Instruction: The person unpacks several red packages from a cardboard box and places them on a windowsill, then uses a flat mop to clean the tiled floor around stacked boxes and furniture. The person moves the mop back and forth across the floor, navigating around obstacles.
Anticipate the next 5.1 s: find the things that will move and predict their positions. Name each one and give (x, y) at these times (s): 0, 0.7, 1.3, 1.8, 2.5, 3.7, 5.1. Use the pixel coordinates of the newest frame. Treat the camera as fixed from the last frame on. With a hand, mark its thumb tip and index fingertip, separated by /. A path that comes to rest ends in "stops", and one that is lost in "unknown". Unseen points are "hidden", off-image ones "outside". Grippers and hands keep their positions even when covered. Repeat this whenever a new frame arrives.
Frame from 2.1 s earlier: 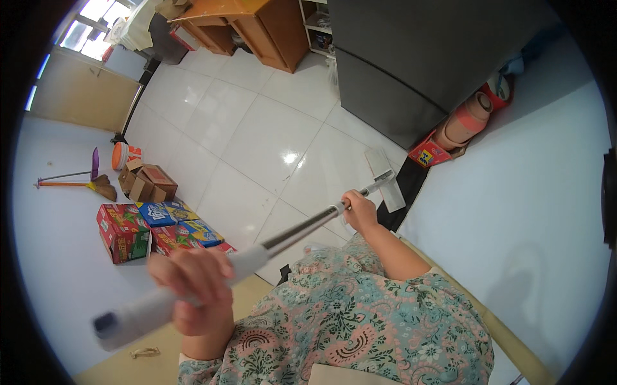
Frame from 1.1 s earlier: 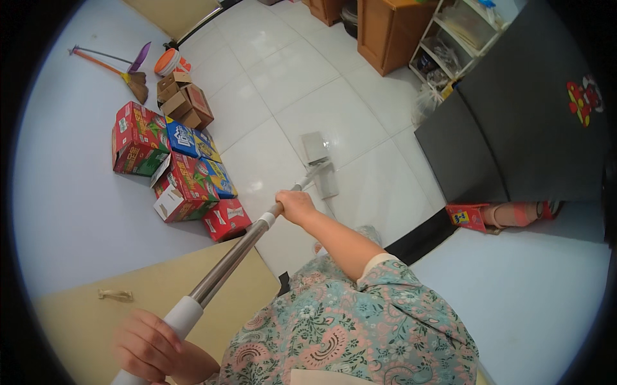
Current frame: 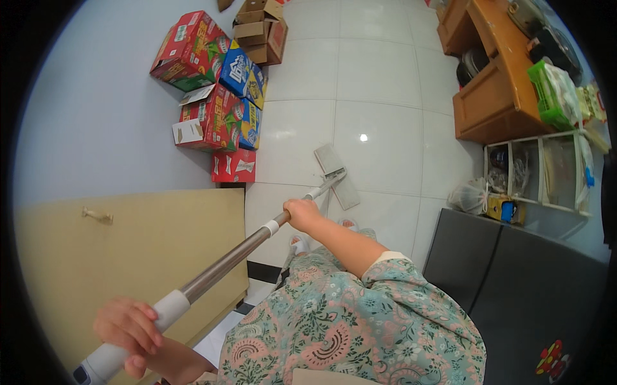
flat mop with metal pole: (267, 231) (309, 158) (235, 307) (228, 336) (219, 237) (207, 262) (201, 327)
left hand: (140, 357)/(136, 354) (249, 250)/(244, 249) outside outside (179, 326)/(175, 324) (176, 348)/(177, 348) outside
right hand: (289, 215)/(289, 213) (333, 148)/(331, 131) (268, 271)/(266, 266) (258, 293)/(254, 290) (254, 210)/(253, 203) (243, 226)/(242, 226) (228, 287)/(225, 287)

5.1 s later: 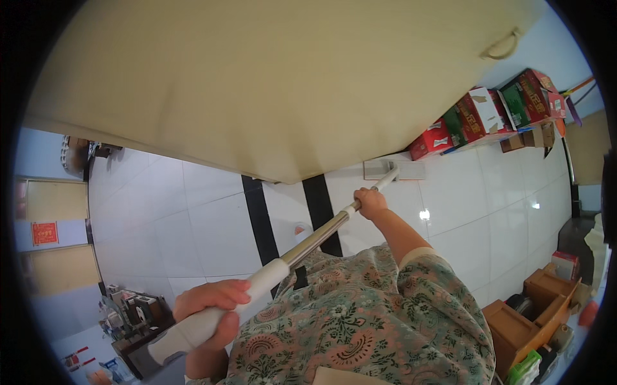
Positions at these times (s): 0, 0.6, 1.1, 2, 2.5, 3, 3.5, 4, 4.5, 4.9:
flat mop with metal pole: (342, 217) (193, 239) (282, 213) (378, 235) (388, 178) (425, 239) (479, 280) (459, 316) (445, 349) (441, 311)
left hand: (236, 312)/(230, 302) (73, 287)/(74, 287) (129, 246)/(133, 247) (110, 376)/(99, 324) (278, 129)/(258, 98) (393, 188)/(393, 144) (513, 315)/(520, 303) outside/(537, 370) (469, 381)/(480, 370) (500, 364)/(510, 338)
right hand: (361, 203)/(359, 199) (229, 234)/(230, 230) (313, 207)/(313, 205) (363, 216)/(369, 210) (369, 173)/(376, 172) (402, 228)/(407, 227) (454, 253)/(457, 253) (430, 280)/(434, 281) (428, 318)/(431, 319) (418, 274)/(418, 275)

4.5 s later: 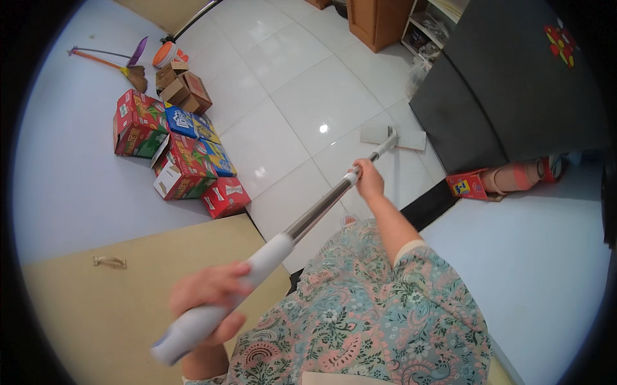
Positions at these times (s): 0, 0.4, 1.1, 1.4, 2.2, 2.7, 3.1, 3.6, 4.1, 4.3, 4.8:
flat mop with metal pole: (347, 183) (283, 243) (258, 193) (271, 112) (265, 204) (231, 144) (234, 73) (227, 171) (184, 170) (149, 138) (159, 100)
pale yellow door with handle: (149, 298) (149, 298) (149, 298) (149, 298) (149, 298) (149, 298) (149, 298) (149, 298) (149, 298) (149, 298) (161, 345)
left hand: (236, 314)/(221, 299) (170, 357)/(164, 341) (213, 308)/(210, 306) (228, 181)/(229, 183) (210, 356)/(206, 361) (147, 277)/(141, 284) (180, 91)/(177, 96) (119, 241)/(140, 269) (129, 257)/(123, 262) (129, 253)/(128, 261) (110, 261)/(121, 270)
right hand: (355, 172)/(355, 166) (299, 224)/(303, 220) (280, 186)/(277, 184) (284, 124)/(282, 124) (290, 214)/(289, 215) (261, 157)/(259, 158) (262, 90)/(264, 88) (268, 181)/(269, 185) (198, 182)/(198, 175) (161, 154)/(164, 146) (165, 115)/(168, 110)

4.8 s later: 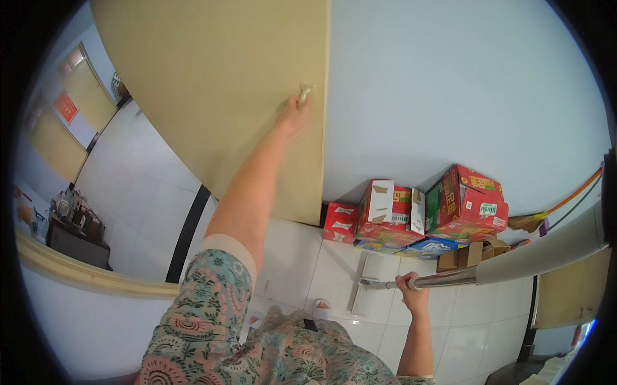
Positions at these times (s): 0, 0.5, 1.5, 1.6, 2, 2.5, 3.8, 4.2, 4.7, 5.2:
flat mop with metal pole: (421, 283) (411, 272) (209, 296) (198, 296) (230, 242) (225, 219) (206, 214) (194, 221) (179, 236) (163, 269)
pale yellow door with handle: (227, 91) (192, 145) (111, 204) stops
left hand: (310, 100)/(303, 103) (203, 195)/(218, 201) (112, 372)/(88, 322) (110, 374)/(85, 315) (137, 296)/(133, 302) (105, 273)/(110, 273) (83, 230)/(84, 242) (88, 257)/(90, 271) (91, 287)/(98, 297) (73, 341)/(80, 352)
right hand: (397, 278)/(402, 283) (389, 273)/(396, 277) (218, 297)/(218, 293) (222, 292)/(220, 289) (246, 253)/(241, 251) (242, 227)/(244, 235) (225, 225)/(227, 227) (222, 230)/(224, 232) (204, 240)/(206, 241) (189, 272)/(192, 274)

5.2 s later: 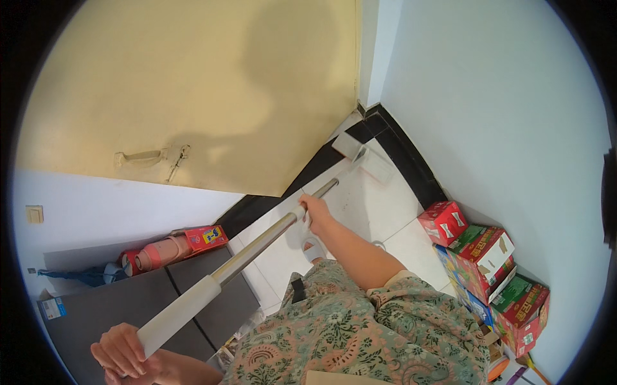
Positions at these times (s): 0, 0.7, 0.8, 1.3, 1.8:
flat mop with metal pole: (292, 218) (299, 237) (298, 244) (382, 233) (388, 176)
left hand: (112, 370)/(118, 370) outside outside outside/(186, 380) (241, 338)/(231, 325)
right hand: (300, 197)/(302, 201) (302, 218)/(322, 208) (299, 224)/(316, 215) (368, 210)/(376, 203) (371, 157)/(370, 161)

